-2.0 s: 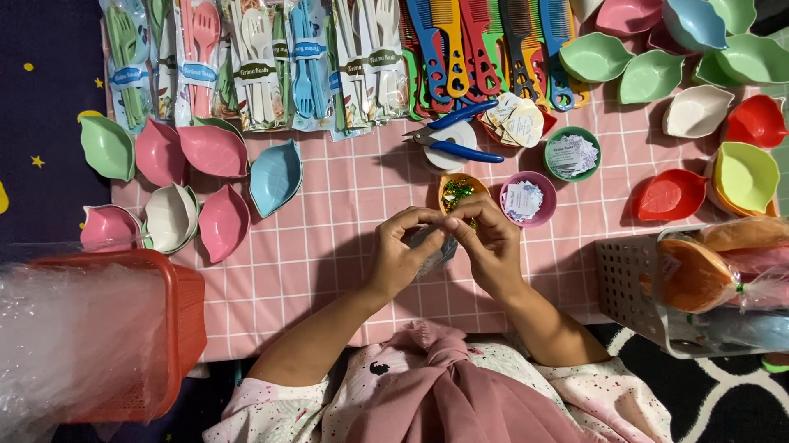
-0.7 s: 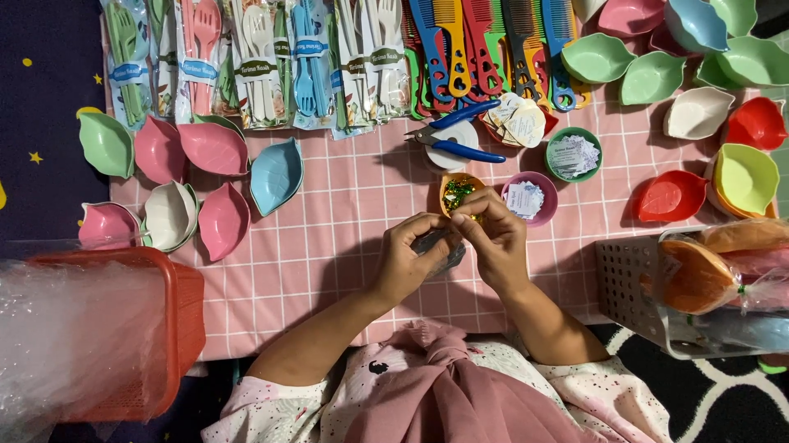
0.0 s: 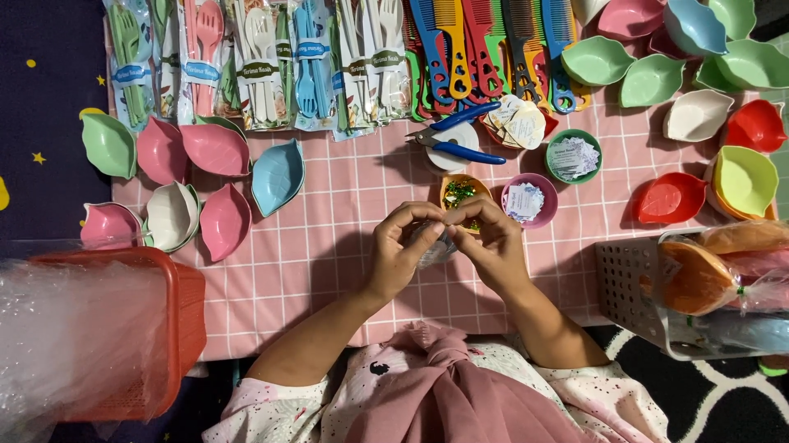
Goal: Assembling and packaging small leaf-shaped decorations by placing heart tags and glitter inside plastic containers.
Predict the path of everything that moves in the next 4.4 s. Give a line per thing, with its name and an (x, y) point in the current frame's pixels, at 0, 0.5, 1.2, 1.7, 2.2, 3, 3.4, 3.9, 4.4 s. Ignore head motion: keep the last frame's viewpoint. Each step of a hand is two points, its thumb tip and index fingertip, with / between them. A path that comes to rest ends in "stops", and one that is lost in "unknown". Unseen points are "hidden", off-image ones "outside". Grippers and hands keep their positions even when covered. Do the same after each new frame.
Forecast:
blue leaf dish wrapped in clear bag with heart tag: (434, 246) (438, 249) (433, 251) (438, 275) (461, 241) (456, 224) (455, 224) (463, 223) (463, 226)
left hand: (442, 223)/(442, 218) (446, 226)/(447, 224) (451, 233)/(448, 233) (448, 233)/(453, 238) (440, 255)/(431, 223) (443, 247)/(430, 198) (438, 251)/(429, 201) (466, 268)/(442, 198) (450, 251)/(441, 200)
right hand: (439, 231)/(444, 222) (448, 232)/(451, 229) (445, 240)/(450, 233) (449, 251)/(449, 241) (493, 209)/(473, 201) (453, 210)/(461, 191) (456, 209)/(463, 191) (464, 206)/(472, 188) (446, 212)/(457, 196)

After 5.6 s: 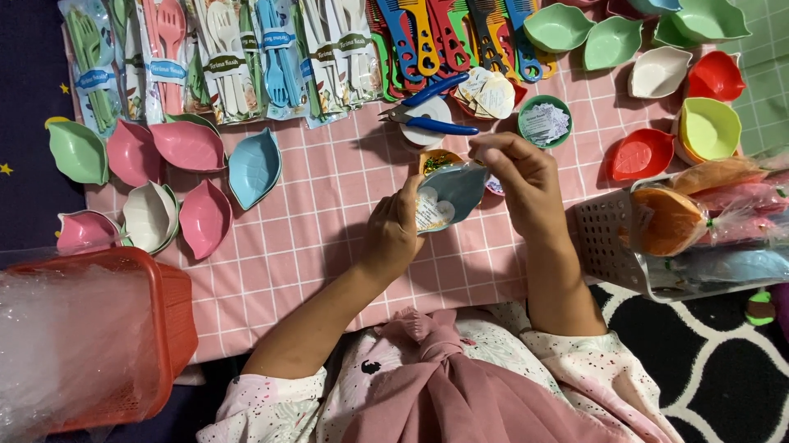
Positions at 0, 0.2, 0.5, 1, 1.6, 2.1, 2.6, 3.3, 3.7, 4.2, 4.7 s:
blue leaf dish wrapped in clear bag with heart tag: (449, 197) (451, 198) (454, 200) (444, 199) (446, 199) (454, 208) (698, 284) (710, 291) (701, 288) stops
left hand: (417, 216)/(420, 175) (417, 217)/(422, 175) (417, 220)/(422, 179) (436, 223)/(421, 174) (432, 223)/(420, 179) (437, 231)/(433, 188) (463, 257)/(436, 193) (452, 231)/(428, 180) (442, 219)/(421, 171) (438, 219)/(417, 170) (358, 232)/(306, 188)
right hand: (485, 153)/(471, 143) (489, 151)/(483, 147) (495, 151)/(490, 147) (481, 151)/(477, 149) (467, 180)/(483, 165) (504, 181)/(486, 179) outside (754, 312)/(756, 288) (753, 298)/(755, 290) (744, 288)/(742, 287) outside

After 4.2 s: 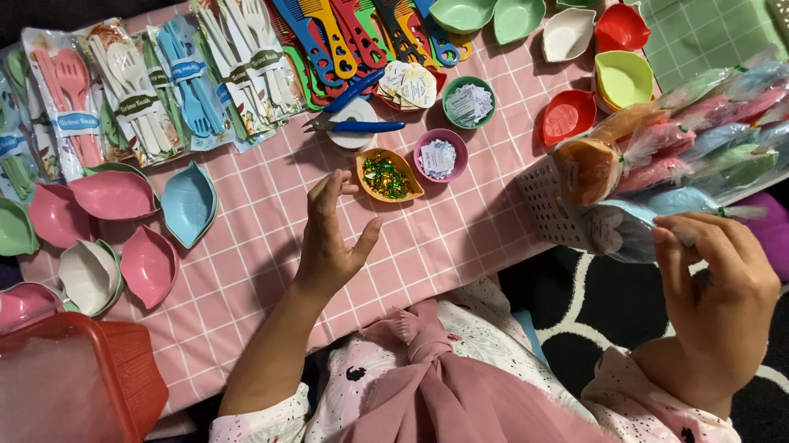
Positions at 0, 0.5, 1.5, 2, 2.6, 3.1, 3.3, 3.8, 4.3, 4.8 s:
white leaf-shaped dish: (86, 276) (86, 276) (86, 276) (86, 276) (86, 276) (86, 276) (94, 274) (111, 270) (96, 241) (316, 189)
small clear plastic bag: hidden hidden hidden (4, 425) (315, 271) (347, 255) stops
left hand: (377, 219)/(339, 177) (279, 252)/(208, 220) (52, 432)/outside outside (268, 242)/(272, 240) (145, 223)/(62, 220) (128, 212)/(57, 208) (164, 246)/(114, 225) (125, 253)/(114, 248) (345, 209)/(350, 206)
right hand: (662, 227)/(662, 226) (704, 329)/(711, 298) (474, 183)/(475, 184) (475, 179)/(474, 183) (469, 179)/(469, 182) (467, 174)/(468, 181) (463, 177)/(466, 180) (459, 176)/(460, 182) (459, 178)/(460, 184) (384, 191)/(380, 197)

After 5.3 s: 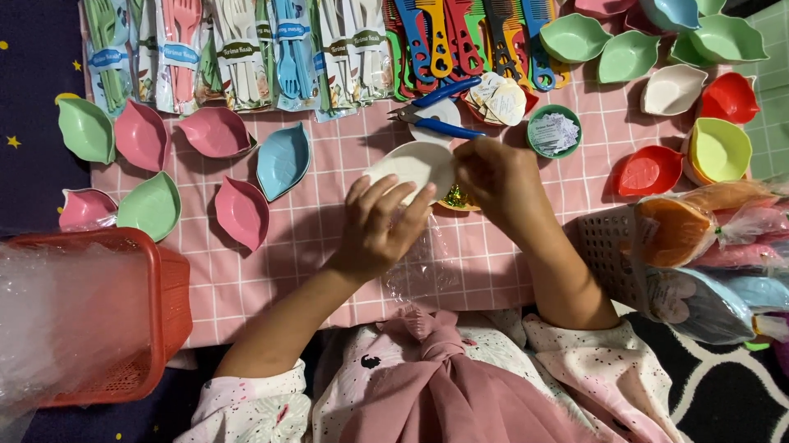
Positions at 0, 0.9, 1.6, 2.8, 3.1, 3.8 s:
white leaf-shaped dish: (412, 172) (425, 160) (419, 187) (420, 226) (415, 245) (412, 199)
small clear plastic bag: (417, 256) (401, 250) (399, 258) (409, 238) (405, 249) (407, 209)
left hand: (421, 204)/(426, 189) (386, 214)/(389, 213) (398, 216)/(402, 216) (413, 228)/(430, 227) (407, 227)/(422, 222) (393, 179)/(411, 178)
right hand: (452, 174)/(448, 162) (442, 134)/(432, 129) (435, 160)/(428, 155) (426, 190)/(425, 183) (441, 165)/(448, 168) (494, 131)/(515, 95)

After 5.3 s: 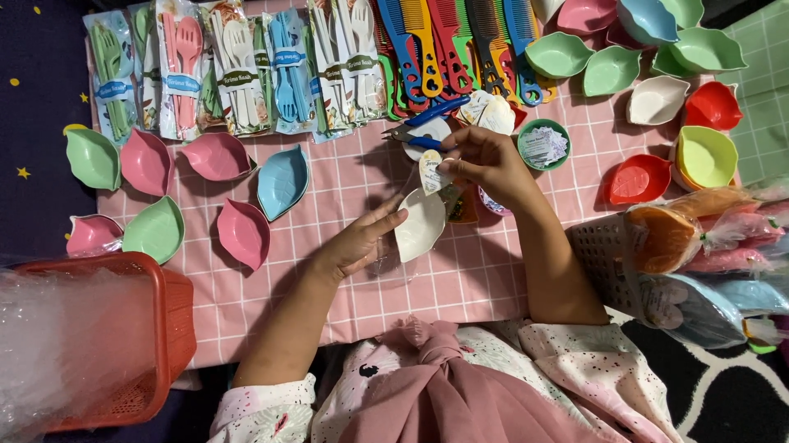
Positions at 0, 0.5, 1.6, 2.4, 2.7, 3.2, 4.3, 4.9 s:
white leaf-shaped dish: (419, 224) (418, 225) (410, 214) (393, 223) (389, 233) (402, 241) (404, 249) (403, 252)
small clear plastic bag: (411, 231) (411, 231) (406, 211) (395, 221) (393, 229) (398, 239) (401, 245) (398, 247)
heart-shaped paper tag: (434, 172) (429, 199) (410, 221) (392, 236) (381, 241) (392, 251) (397, 255) (395, 258)
left hand: (400, 215)/(406, 196) (404, 211)/(413, 190) (392, 204)/(410, 169) (368, 188)/(369, 180) (372, 192)/(371, 187) (397, 200)/(396, 195) (402, 207)/(411, 200) (401, 207)/(406, 205)
right hand: (443, 169)/(441, 147) (434, 193)/(433, 183) (433, 201)/(427, 191) (432, 188)/(432, 182) (428, 210)/(426, 206) (425, 212)/(419, 174) (421, 202)/(412, 202) (418, 209)/(417, 206)

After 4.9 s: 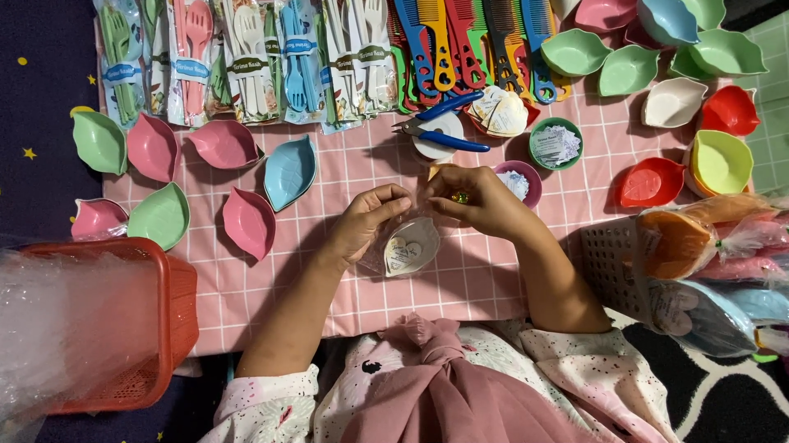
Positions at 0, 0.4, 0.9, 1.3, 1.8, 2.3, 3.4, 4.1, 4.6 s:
white leaf-shaped dish: (411, 247) (416, 254) (418, 252) (422, 250) (422, 242) (434, 235) (438, 229) (425, 227) (425, 226)
small clear plastic bag: (406, 242) (408, 247) (414, 247) (421, 245) (422, 237) (432, 230) (436, 223) (425, 220) (423, 219)
heart-shaped paper tag: (403, 253) (409, 259) (413, 258) (419, 256) (420, 249) (430, 243) (438, 235) hidden hidden
left hand: (410, 202)/(415, 200) (418, 212)/(424, 214) (429, 219)/(420, 205) (416, 212)/(417, 211) (411, 204)/(409, 209) (412, 203)/(413, 202) (416, 200)/(416, 200) (417, 188)/(415, 190) (421, 202)/(415, 192)
right hand: (429, 205)/(427, 201) (426, 211)/(423, 201) (428, 212)/(427, 206) (428, 209)/(418, 189) (423, 214)/(419, 212) (426, 205)/(422, 198) (430, 192)/(424, 168) (425, 199)/(421, 189) (424, 191)/(415, 182)

